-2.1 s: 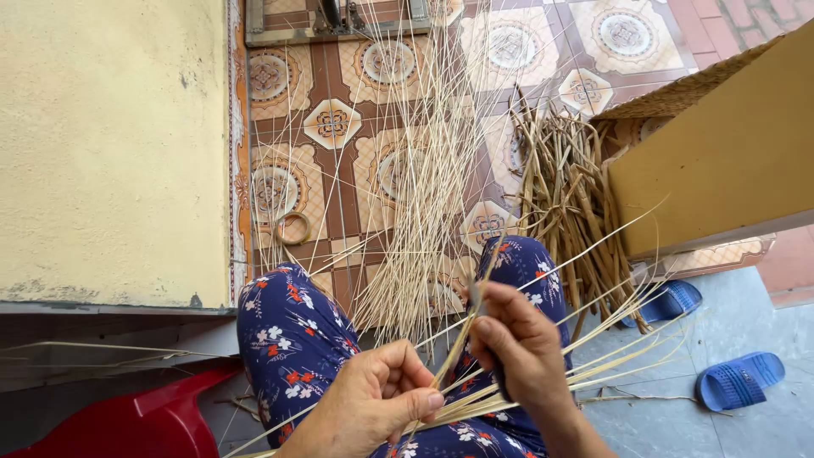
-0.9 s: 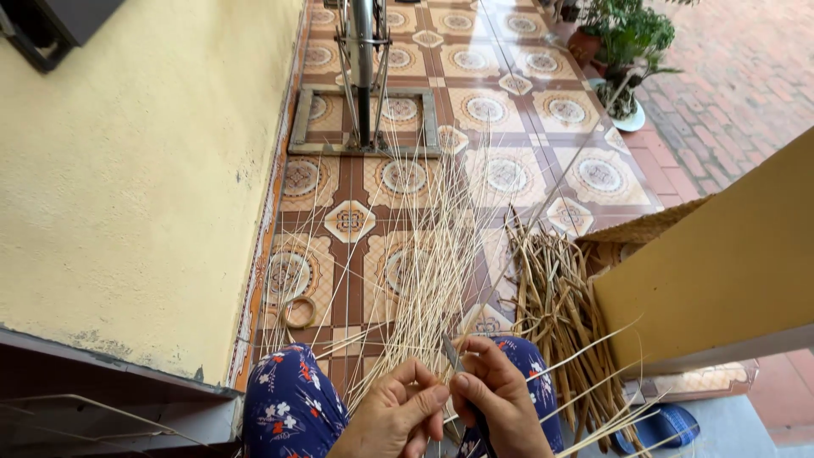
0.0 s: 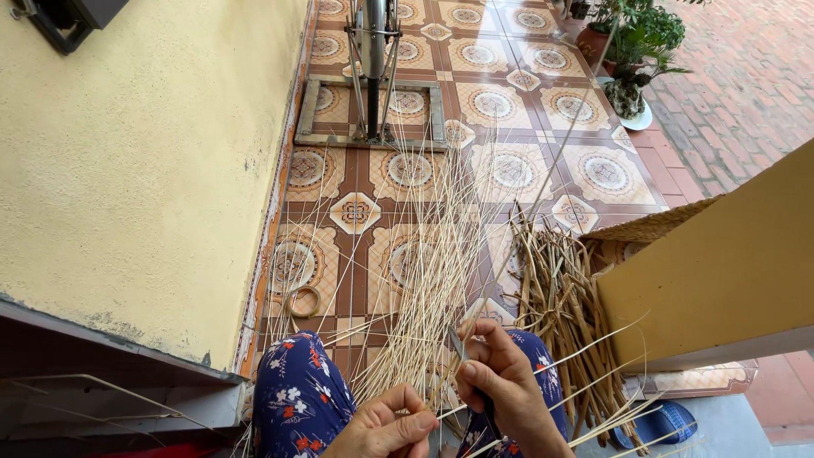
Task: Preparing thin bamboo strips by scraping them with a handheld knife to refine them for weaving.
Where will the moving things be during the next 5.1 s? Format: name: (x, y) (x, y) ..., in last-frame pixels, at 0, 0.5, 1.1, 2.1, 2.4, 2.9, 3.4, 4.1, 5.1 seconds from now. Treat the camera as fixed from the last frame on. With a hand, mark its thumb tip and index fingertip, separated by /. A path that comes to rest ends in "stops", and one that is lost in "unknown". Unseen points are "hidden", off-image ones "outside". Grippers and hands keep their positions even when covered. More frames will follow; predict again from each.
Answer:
small knife with black handle: (469, 373) (472, 377) (472, 384) (468, 384) (459, 384) (455, 353) (538, 313) (451, 354) (502, 386)
long thin bamboo strip: (471, 328) (472, 339) (465, 358) (456, 362) (454, 350) (433, 370) (416, 309) (458, 301) (438, 326)
left hand: (427, 416)/(420, 423) (445, 377)/(449, 386) (437, 399)/(438, 408) (427, 397)/(425, 405) (425, 396)/(424, 406) (408, 385)/(410, 395) (341, 329)/(347, 334) (316, 334)/(323, 305) (471, 318)/(479, 306)
right hand: (467, 362)/(462, 334) (469, 367)/(466, 347) (469, 372)/(461, 359) (462, 368)/(449, 339) (451, 369)/(443, 352) (443, 348)/(449, 330) (549, 268)/(545, 266) (437, 312)/(432, 319) (501, 367)/(483, 339)

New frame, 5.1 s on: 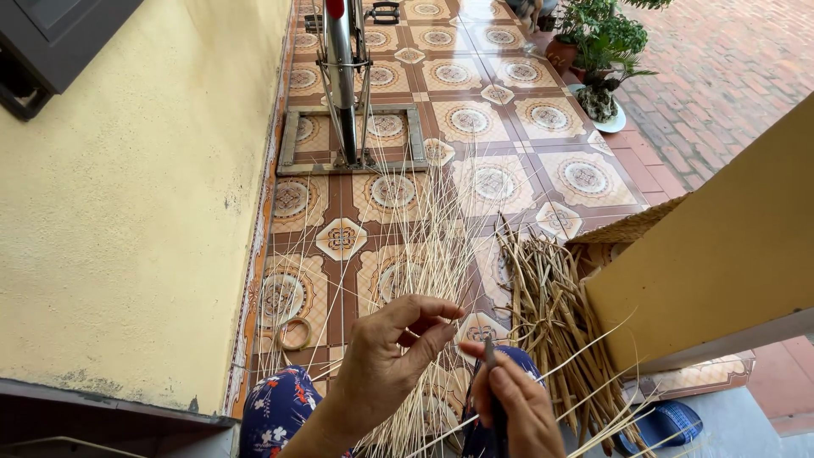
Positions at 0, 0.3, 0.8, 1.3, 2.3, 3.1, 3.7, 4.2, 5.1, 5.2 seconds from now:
small knife with black handle: (495, 392) (510, 377) (483, 399) (521, 340) (487, 407) (485, 407) (489, 402) (485, 396) (479, 383) (479, 383)
long thin bamboo strip: (420, 338) (435, 340) (412, 359) (479, 405) (386, 405) (376, 405) (376, 404) (383, 402) (390, 374) (390, 372)
left hand: (452, 328)/(459, 314) (464, 346)/(470, 332) (440, 352)/(444, 342) (467, 382)/(463, 386) (453, 370)/(453, 359) (456, 375)/(452, 362) (461, 375)/(452, 366) (460, 372)/(450, 363) (449, 352)/(454, 342) (449, 351)/(454, 338)
right hand: (492, 373)/(473, 347) (504, 352)/(493, 295) (471, 370)/(455, 325) (513, 301)/(505, 276) (499, 399)/(475, 353) (504, 406)/(483, 365) (503, 393)/(476, 360) (500, 379)/(476, 363) (486, 348)/(461, 339) (483, 347)/(460, 338)

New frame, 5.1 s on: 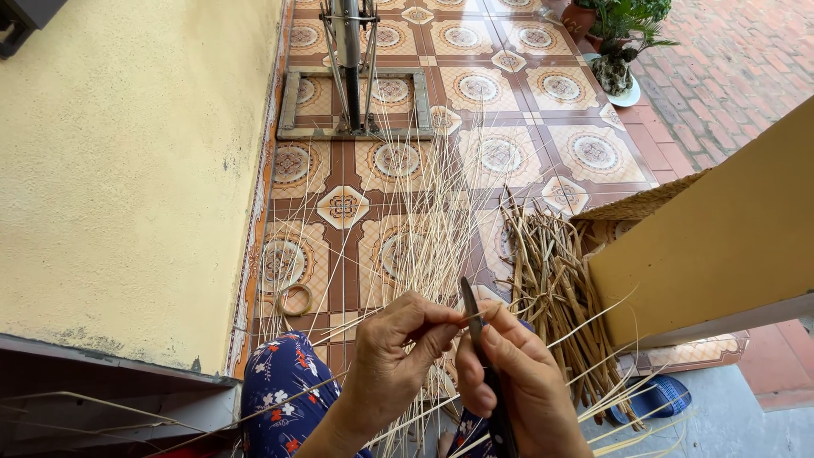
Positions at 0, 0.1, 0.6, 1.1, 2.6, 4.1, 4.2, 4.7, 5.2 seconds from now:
small knife with black handle: (485, 360) (484, 360) (476, 357) (484, 357) (471, 352) (456, 349) (456, 352) (465, 346) (453, 347)
long thin bamboo strip: (394, 349) (394, 347) (394, 345) (405, 340) (440, 310) (444, 295) (448, 294) (482, 277) (506, 261)
left hand: (455, 328)/(461, 319) (455, 327)/(460, 315) (447, 327)/(448, 320) (450, 323)/(451, 315) (422, 318)/(428, 319) (424, 309)/(429, 308) (422, 313)/(428, 310) (414, 317)/(419, 316) (417, 314)/(422, 318)
right hand: (493, 326)/(467, 316) (490, 324)/(467, 315) (480, 322)/(460, 314) (489, 324)/(463, 309) (465, 309)/(448, 302) (450, 299)/(435, 307) (449, 300)/(434, 309) (453, 299)/(440, 300) (449, 297)/(438, 301)

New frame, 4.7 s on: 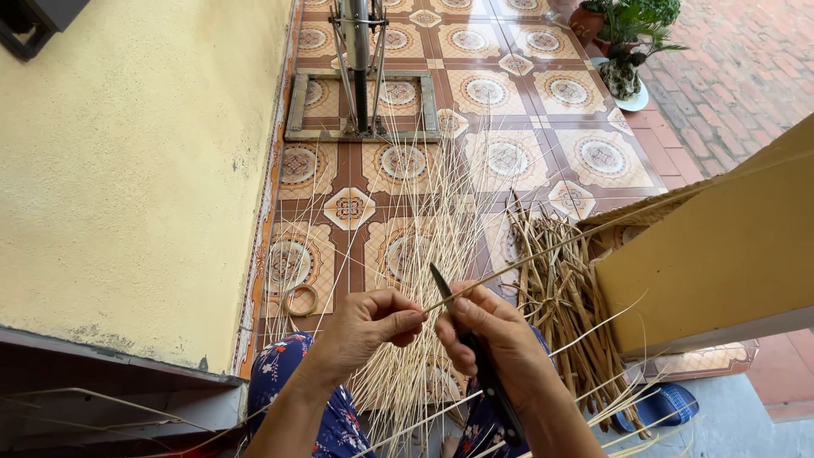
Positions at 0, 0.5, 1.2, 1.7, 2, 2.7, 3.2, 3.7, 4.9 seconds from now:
small knife with black handle: (472, 346) (460, 346) (471, 342) (456, 350) (467, 345) (459, 351) (452, 350) (466, 338) (434, 386)
long thin bamboo strip: (490, 277) (514, 262) (545, 231) (548, 206) (536, 210) (533, 202) (532, 198) (535, 197) (421, 255)
left hand: (421, 316)/(426, 315) (424, 313)/(430, 318) (421, 313)/(423, 315) (423, 311)/(427, 314) (422, 316)/(426, 321) (413, 318)/(418, 321) (415, 317)/(421, 321) (408, 328)/(410, 336) (421, 234)/(431, 223)
right hand: (461, 298)/(447, 300) (456, 297)/(445, 301) (458, 297)/(447, 300) (446, 303)/(440, 309) (452, 297)/(446, 303) (441, 305)/(438, 311) (437, 306)/(435, 314) (448, 296)/(447, 306) (406, 356)/(391, 343)

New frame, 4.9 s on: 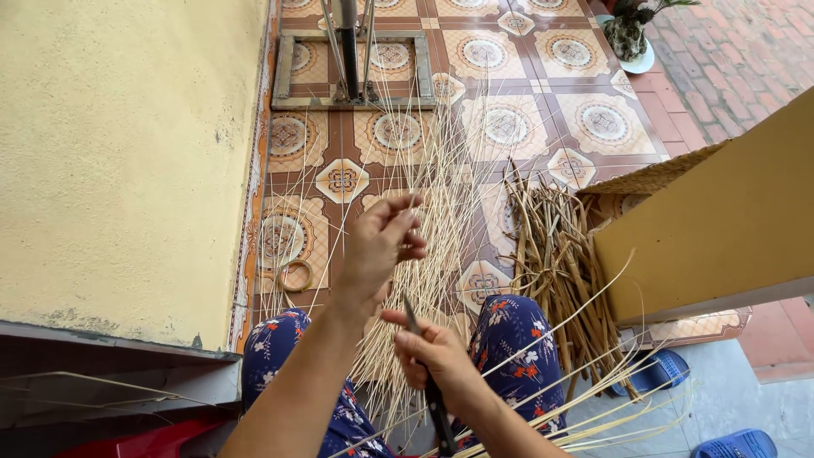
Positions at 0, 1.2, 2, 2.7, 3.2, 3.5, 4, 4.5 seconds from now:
small knife with black handle: (426, 369) (441, 389) (450, 329) (503, 351) (437, 387) (495, 297) (459, 403) (463, 378)
long thin bamboo strip: (410, 235) (352, 331) (423, 329) (423, 336) (434, 265) (461, 295) (406, 258) (417, 225)
left hand: (409, 214)/(420, 202) (362, 301)/(381, 294) (405, 364)/(415, 357) (408, 334)/(423, 331) (434, 272)/(440, 255) (422, 359)/(436, 352) (403, 308)/(415, 298) (433, 317)/(437, 301)
right hand: (396, 340)/(381, 326) (426, 321)/(409, 316) (436, 279)/(426, 283) (495, 311)/(473, 312) (416, 355)/(413, 359) (483, 263)/(480, 269) (447, 368)/(426, 371) (433, 366)/(433, 379)

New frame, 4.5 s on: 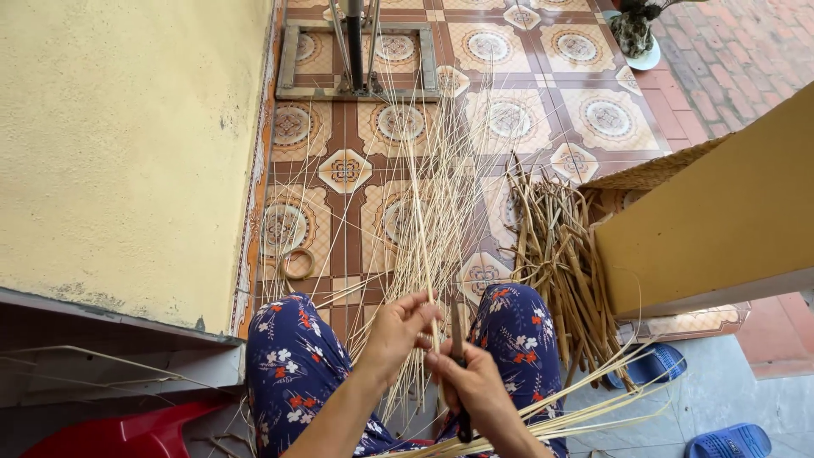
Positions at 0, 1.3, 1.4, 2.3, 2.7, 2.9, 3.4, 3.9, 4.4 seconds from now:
small knife with black handle: (459, 366) (470, 394) (470, 393) (465, 375) (464, 375) (461, 374) (467, 363) (458, 352) (450, 361)
long thin bamboo strip: (418, 216) (416, 223) (416, 222) (417, 225) (431, 231) (433, 230) (446, 241) (457, 259) (444, 258)
left hand: (431, 307)/(435, 292) (438, 290)/(420, 251) (438, 293)/(421, 251) (444, 306)/(421, 256) (434, 297)/(441, 279) (433, 292)/(442, 281) (446, 307)/(451, 297) (432, 342)/(441, 366) (421, 377)/(428, 397)
right hand: (429, 355)/(430, 367) (467, 388)/(462, 338) (467, 388)/(461, 338) (461, 371)/(458, 331) (461, 383)/(461, 342) (461, 385)/(459, 343) (464, 371)/(465, 327) (450, 357)/(450, 320) (445, 352)/(430, 316)

